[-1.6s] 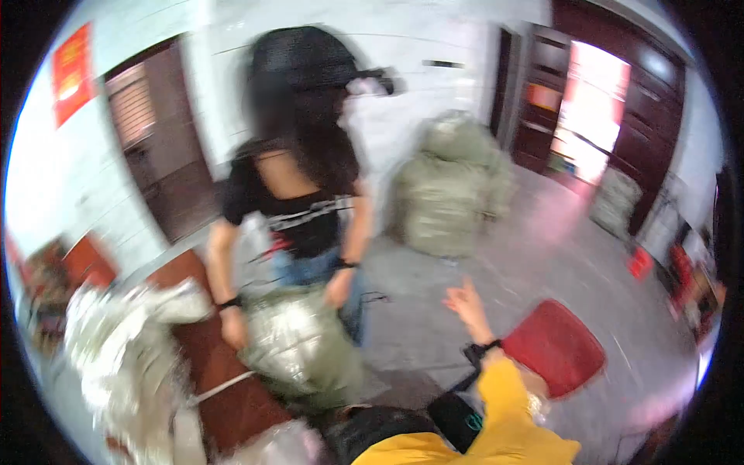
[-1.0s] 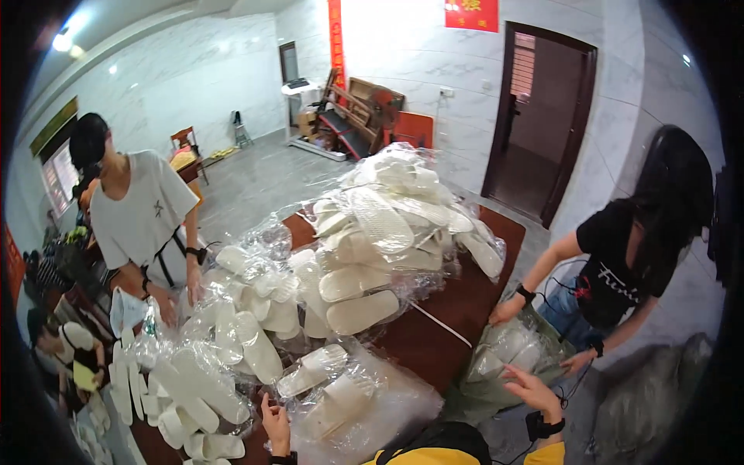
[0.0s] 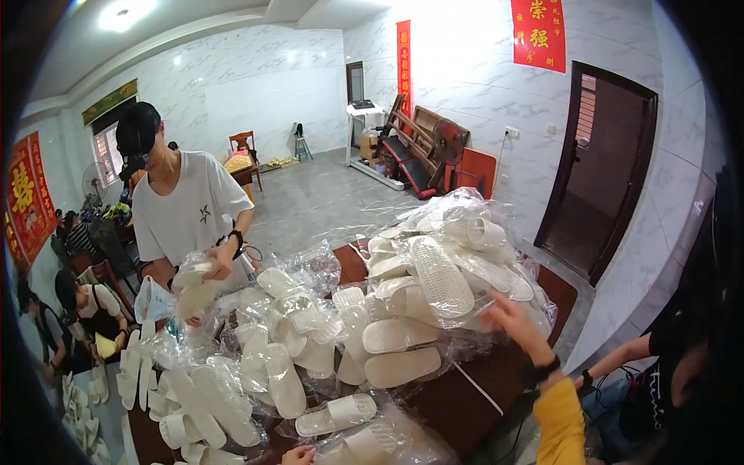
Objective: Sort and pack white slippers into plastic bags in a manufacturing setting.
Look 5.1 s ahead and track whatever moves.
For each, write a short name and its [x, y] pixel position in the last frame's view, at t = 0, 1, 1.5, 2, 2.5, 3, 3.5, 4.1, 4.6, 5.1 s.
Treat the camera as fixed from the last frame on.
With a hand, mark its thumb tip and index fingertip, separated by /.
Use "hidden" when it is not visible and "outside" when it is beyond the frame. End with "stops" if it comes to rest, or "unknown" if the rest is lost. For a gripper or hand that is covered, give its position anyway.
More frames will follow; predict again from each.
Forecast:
white slipper: [336, 415] [336, 415] [315, 417] [291, 423] [268, 428] [248, 431] [272, 449] stops
white slipper: [358, 448] [358, 448] [342, 442] [326, 446] [310, 449] [297, 451] [318, 454] stops
clear plastic slipper bag: [346, 430] [346, 430] [328, 427] [306, 439] [399, 370] [364, 407] stops
left hand: [312, 452]/[310, 448] [288, 448]/[303, 440] [325, 454]/[321, 437] [271, 457]/[276, 458] outside [276, 454]/[271, 443] outside/[307, 453] [336, 463]/[314, 441] [328, 462]/[309, 441] [326, 457]/[310, 440]
right hand: [491, 309]/[490, 292] [386, 394]/[389, 373] [354, 401]/[356, 401] [320, 437]/[287, 422] [476, 384]/[471, 371] [459, 434]/[467, 410] outside [488, 454]/[493, 449] [476, 462]/[490, 453] [503, 447]/[519, 433]

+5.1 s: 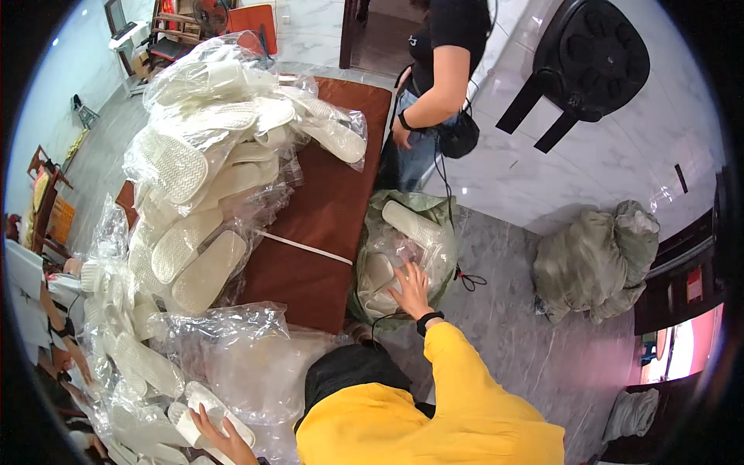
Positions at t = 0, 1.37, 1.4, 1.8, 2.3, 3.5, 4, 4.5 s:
clear plastic slipper bag: [221, 331] [221, 331] [221, 331] [221, 331] [229, 366] hidden hidden hidden
stack of clear plastic bags: [258, 374] [258, 374] [258, 374] [258, 374] [258, 374] [258, 374] [258, 374] [266, 405]
left hand: [223, 416]/[200, 409] [224, 422]/[217, 420] [223, 416]/[212, 416] [223, 387]/[197, 393] [193, 437]/[177, 415] outside [336, 423]/[296, 409] [298, 434]/[275, 424]
right hand: [390, 289]/[397, 268] [235, 321]/[228, 272] [242, 320]/[235, 274] [235, 333]/[208, 303] [181, 403]/[150, 380] [325, 385]/[278, 399] [323, 378]/[283, 394] [265, 366]/[209, 365]

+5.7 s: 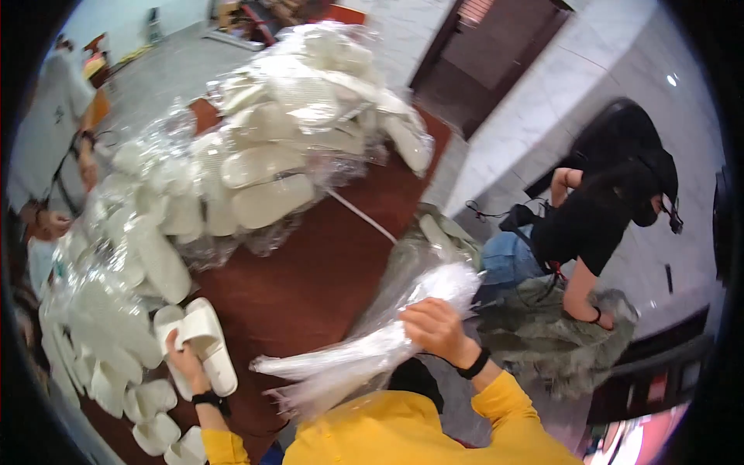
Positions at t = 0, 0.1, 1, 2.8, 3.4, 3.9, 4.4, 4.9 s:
stack of clear plastic bags: [372, 355] [410, 345] [549, 384] [528, 374] [556, 336] [560, 320] hidden hidden
bagged bundle of white ties: [378, 339] [432, 334] [573, 389] [550, 376] [464, 280] [269, 307] [302, 323] [300, 281]
left hand: [181, 344]/[172, 332] [179, 346]/[171, 334] [276, 231]/[277, 219] [489, 372]/[501, 354] [379, 312]/[378, 297] [259, 362]/[250, 351] [278, 369]/[276, 349] [212, 365]/[193, 362]
right hand: [405, 331]/[403, 328] [461, 332]/[462, 329] [585, 403]/[591, 401] [560, 384]/[568, 378] [586, 350]/[595, 336] [598, 337]/[606, 316] [350, 317]/[312, 292] [355, 263]/[341, 255]

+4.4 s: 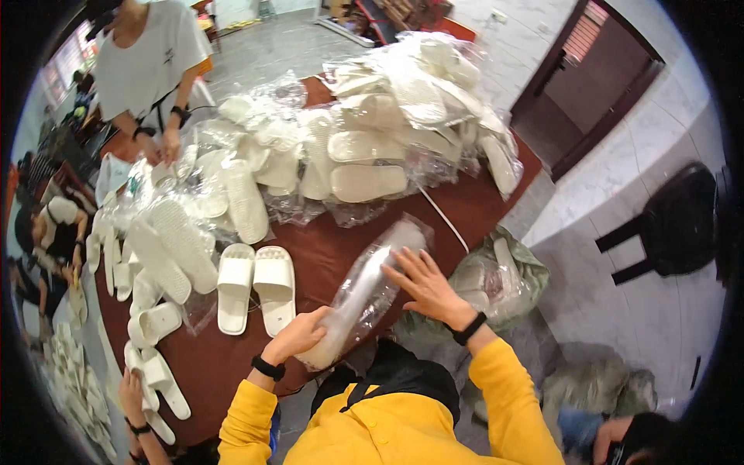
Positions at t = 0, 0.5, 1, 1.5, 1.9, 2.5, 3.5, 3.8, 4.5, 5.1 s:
white slipper: [234, 288] [232, 286] [247, 325] [193, 384] [131, 374] [131, 374] [131, 374] [131, 374] [131, 374] hidden
white slipper: [276, 289] [276, 289] [282, 316] [221, 375] [157, 363] stops
bagged bundle of white ties: [365, 293] [369, 259] [334, 243] [284, 270] stops
white slipper: [369, 183] [369, 183] [369, 183] [369, 183] [364, 182] [371, 160] [314, 317] [299, 330] [194, 380] [194, 380]
white slipper: [365, 146] [365, 146] [365, 146] [365, 146] [365, 146] [353, 127] [263, 318] [256, 332] [143, 371] [143, 371]
clear plastic slipper bag: [367, 165] [367, 165] [367, 165] [367, 165] [363, 163] [360, 143] [276, 320] [259, 338] [230, 198] [188, 269]
left hand: [325, 329]/[330, 311] [260, 308]/[243, 300] [264, 325]/[260, 326] [203, 389]/[198, 385] [232, 375]/[222, 367] [290, 354]/[284, 347] [261, 369]/[255, 366] [256, 368]/[252, 367] [216, 372]/[238, 353] [218, 343]/[215, 334]
right hand: [409, 303]/[385, 267] [428, 260]/[417, 249] [379, 251]/[365, 238] [397, 245]/[385, 228] [368, 196]/[360, 186] [372, 150]/[371, 148] [297, 259]/[296, 255] [257, 318]/[244, 322] [269, 212]/[250, 218] [152, 210]/[152, 207]

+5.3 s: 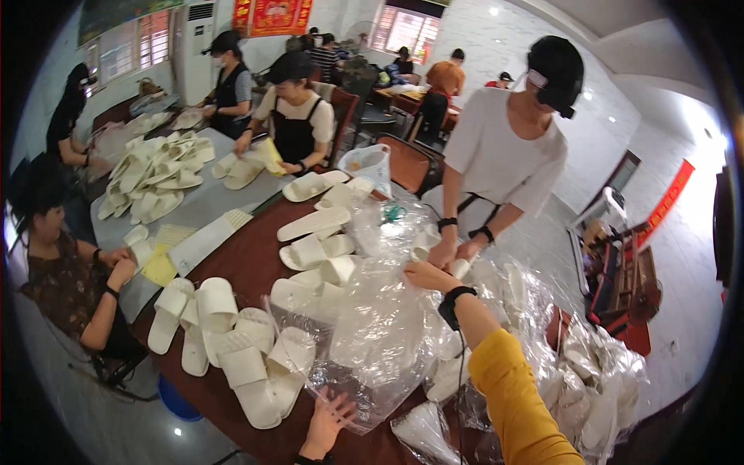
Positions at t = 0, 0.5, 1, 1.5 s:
clear plastic slipper bag: [366, 349] [445, 237] [557, 364] [519, 448]
white slipper: [352, 323] [234, 327] [199, 337] [199, 337]
white slipper: [387, 339] [301, 344] [268, 306] [268, 306]
clear plastic slipper bag: [372, 325] [297, 252] [444, 175] [548, 420]
left hand: [315, 404]/[313, 391] [288, 397]/[285, 378] [328, 413]/[335, 406] [362, 439]/[370, 430]
right hand: [391, 279]/[390, 277] [451, 272]/[448, 252] [559, 309]/[559, 287] [564, 457]/[583, 439]

